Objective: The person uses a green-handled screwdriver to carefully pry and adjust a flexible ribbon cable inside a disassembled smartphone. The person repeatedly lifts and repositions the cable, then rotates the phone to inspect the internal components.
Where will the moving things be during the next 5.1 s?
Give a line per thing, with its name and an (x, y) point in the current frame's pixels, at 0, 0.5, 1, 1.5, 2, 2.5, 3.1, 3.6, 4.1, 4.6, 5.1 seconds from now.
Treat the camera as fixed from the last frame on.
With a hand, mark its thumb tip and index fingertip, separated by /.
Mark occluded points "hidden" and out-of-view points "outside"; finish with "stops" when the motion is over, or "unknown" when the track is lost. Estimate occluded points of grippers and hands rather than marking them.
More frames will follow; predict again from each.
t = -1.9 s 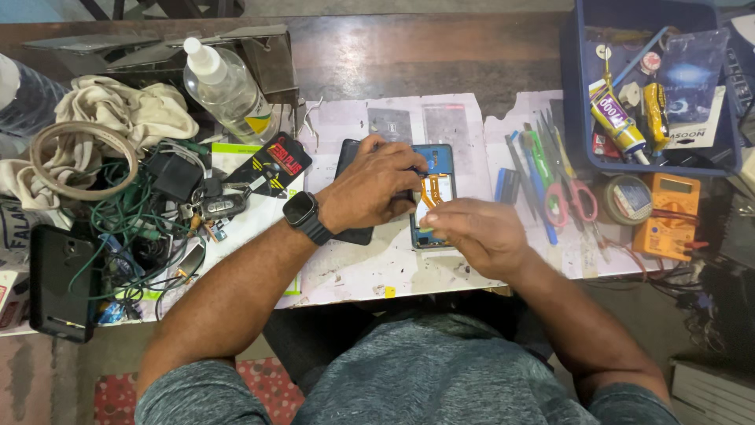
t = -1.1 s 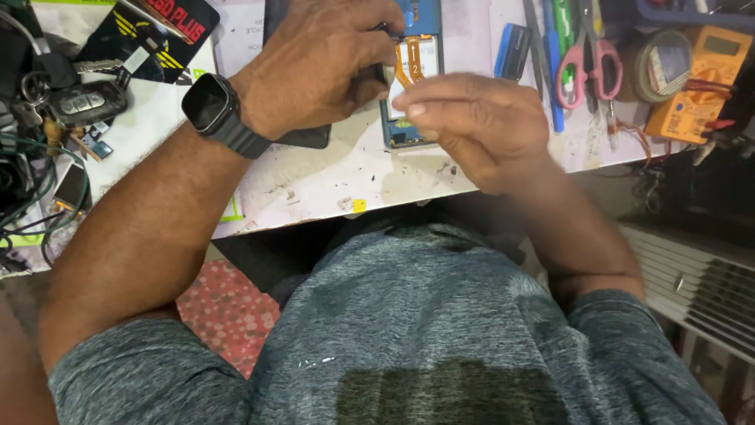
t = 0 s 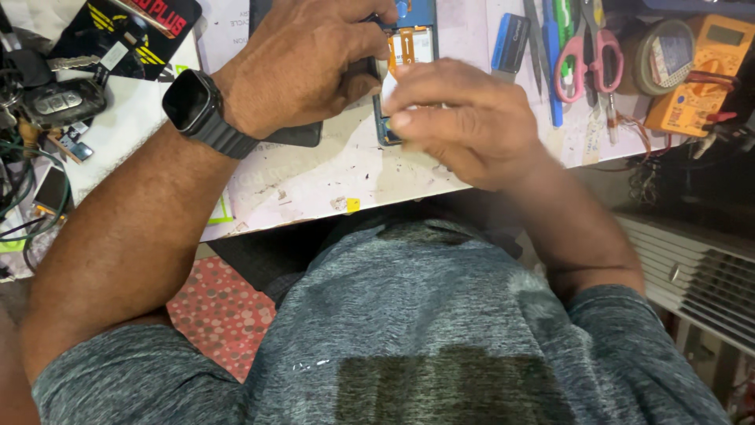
green-handled screwdriver: (396, 121) (398, 121) (397, 120) (394, 122) (403, 123) (393, 127) (396, 130) (419, 127) (406, 115) (443, 94) (427, 82)
opened blue smartphone with orange ribbon cables: (408, 50) (408, 54) (407, 53) (404, 54) (399, 56) (399, 56) (405, 56) (405, 55) (401, 58) (394, 52) (391, 47)
right hand: (401, 133)/(398, 115) (408, 124)/(404, 110) (408, 126)/(404, 114) (403, 126)/(402, 113) (406, 128)/(406, 111) (397, 137)/(403, 120) (402, 144)/(412, 128) (407, 135)/(409, 114) (419, 111)/(416, 93) (456, 95)/(472, 60) (427, 64)/(431, 21)

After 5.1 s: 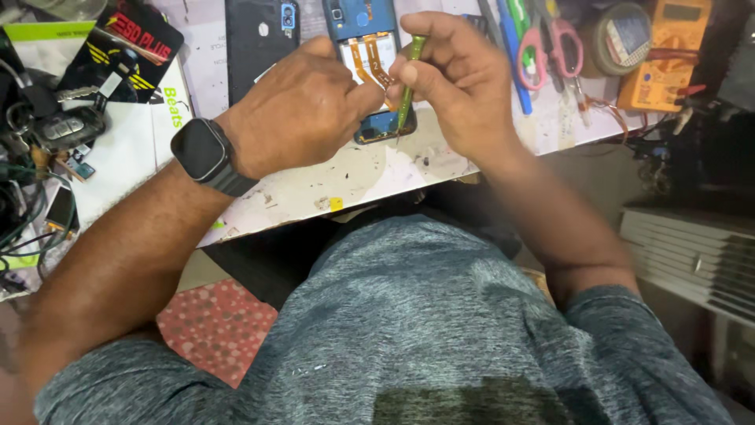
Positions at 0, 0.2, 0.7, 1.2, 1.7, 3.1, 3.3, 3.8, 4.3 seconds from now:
green-handled screwdriver: (408, 87) (398, 85) (397, 85) (397, 87) (398, 91) (408, 89) (407, 91) (394, 97) (407, 96)
opened blue smartphone with orange ribbon cables: (370, 57) (369, 51) (374, 46) (386, 40) (376, 53) (376, 58) stops
left hand: (368, 107)/(383, 93) (371, 110)/(378, 95) (382, 109)/(381, 101) (368, 95)/(382, 84) (281, 84)/(281, 59) (366, 129)/(370, 105) (352, 125)/(354, 101) (222, 202)/(139, 176) (195, 208)/(170, 183)
right hand: (406, 71)/(407, 29) (394, 67)/(395, 27) (390, 64)/(394, 24) (388, 65)/(394, 25) (394, 73)/(398, 32) (412, 86)/(444, 57) (410, 85)/(442, 58) (396, 101)/(426, 75) (408, 99)/(436, 64)

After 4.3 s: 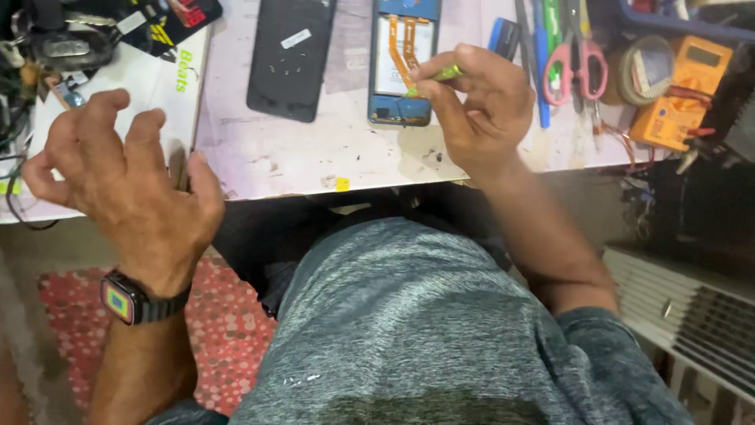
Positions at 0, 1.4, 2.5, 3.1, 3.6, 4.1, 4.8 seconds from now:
green-handled screwdriver: (429, 81) (454, 94) (448, 118) (457, 128) (460, 124) (441, 130) (436, 123)
opened blue smartphone with orange ribbon cables: (403, 45) (400, 57) (405, 66) (408, 75) (407, 77) (406, 75) (407, 70)
left hand: (188, 168)/(165, 135) (370, 79)/(383, 74) (369, 96)/(380, 78) (372, 105)/(387, 81) (375, 104)/(388, 82) (373, 106)/(384, 83) (371, 101)/(381, 82)
right hand: (428, 86)/(467, 52) (448, 102)/(500, 67) (444, 119)/(475, 94) (458, 133)/(468, 109) (462, 138)/(509, 102) (433, 148)/(457, 133) (433, 141)/(438, 128)

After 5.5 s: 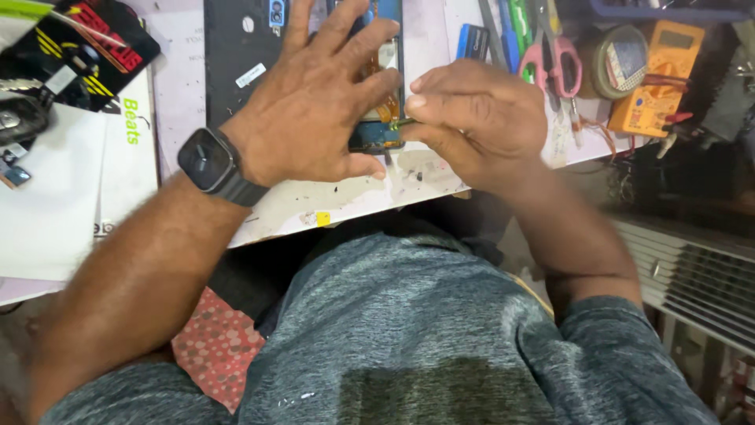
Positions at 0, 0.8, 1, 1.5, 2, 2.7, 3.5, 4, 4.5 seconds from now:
green-handled screwdriver: (403, 122) (402, 125) (402, 126) (405, 126) (407, 131) (402, 133) (394, 142) (399, 133) hidden
opened blue smartphone with orange ribbon cables: (375, 68) (379, 66) (378, 66) (378, 67) (378, 73) (362, 75) (361, 75) (375, 72) (375, 79)
left hand: (382, 170)/(393, 79) (378, 158)/(392, 70) (377, 159)/(391, 71) (366, 137)/(380, 79) (350, 118)/(372, 84) (337, 128)/(368, 87) (337, 127)/(367, 88) (346, 122)/(367, 85) (341, 112)/(369, 88)
right hand: (397, 136)/(414, 103) (408, 130)/(411, 114) (406, 126)/(410, 112) (410, 133)/(415, 115) (411, 141)/(418, 127) (411, 133)/(419, 114) (408, 147)/(407, 130) (411, 137)/(413, 122) (411, 137)/(410, 124)

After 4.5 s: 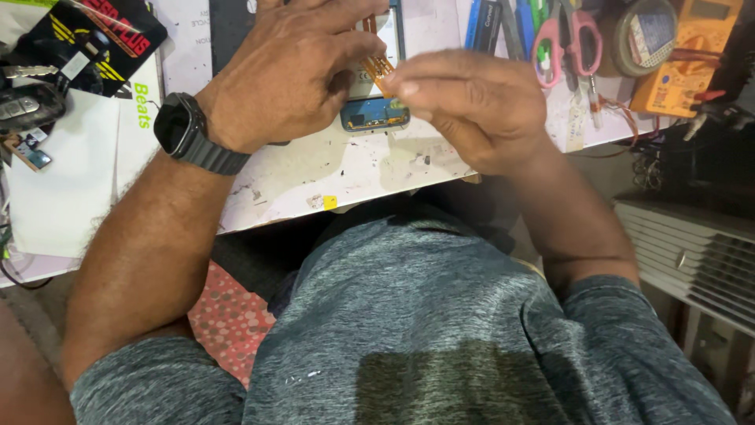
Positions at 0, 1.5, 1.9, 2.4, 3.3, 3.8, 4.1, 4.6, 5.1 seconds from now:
green-handled screwdriver: hidden (405, 99) (401, 106) (394, 106) (396, 104) (398, 104) (405, 97) (451, 65) (380, 36)
opened blue smartphone with orange ribbon cables: (374, 50) (373, 45) (371, 45) (370, 44) (370, 42) (371, 42) (371, 43) (367, 33) (364, 26)
left hand: (341, 86)/(368, 59) (336, 80)/(373, 54) (336, 77)/(370, 55) (339, 78)/(372, 56) (341, 75)/(371, 55) (342, 75)/(373, 55) (340, 77)/(372, 57) (370, 99)/(375, 93) (376, 89)/(382, 87)
right hand: (409, 108)/(406, 93) (408, 106)/(416, 83) (405, 112)/(412, 88) (407, 120)/(412, 98) (405, 121)/(406, 98) (408, 118)/(413, 93) (418, 92)/(414, 74) (454, 57)/(470, 15) (386, 50)/(367, 19)

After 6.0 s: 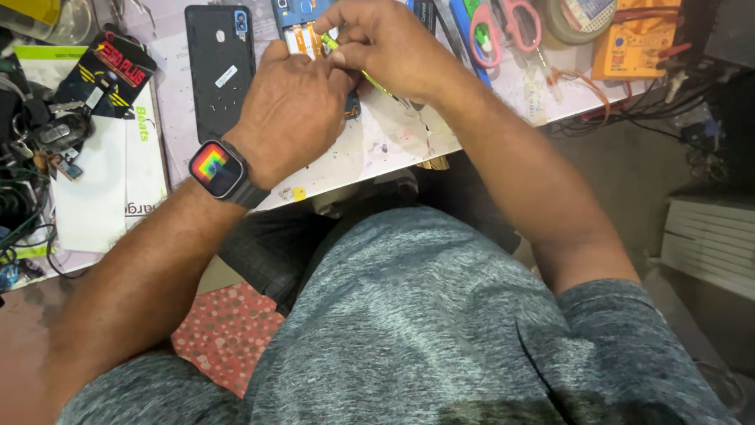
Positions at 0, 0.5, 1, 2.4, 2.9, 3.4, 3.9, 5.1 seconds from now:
green-handled screwdriver: (363, 73) (337, 49) (340, 52) (341, 90) (327, 86) (332, 61) (329, 58) (335, 69)
opened blue smartphone with orange ribbon cables: (313, 39) (318, 40) (324, 57) (326, 64) (317, 57) (312, 50) stops
left hand: (341, 97)/(344, 89) (342, 99)/(336, 91) (241, 103)/(230, 105) (293, 94)/(305, 87) (306, 102)/(303, 107) (310, 94)/(309, 99) (318, 91)/(310, 89) (318, 102)/(311, 89)
right hand: (336, 55)/(321, 37) (339, 54)/(323, 35) (349, 60)/(331, 38) (355, 96)/(370, 62) (334, 97)/(319, 64) (340, 69)/(327, 45) (337, 64)/(327, 43) (339, 80)/(330, 54)

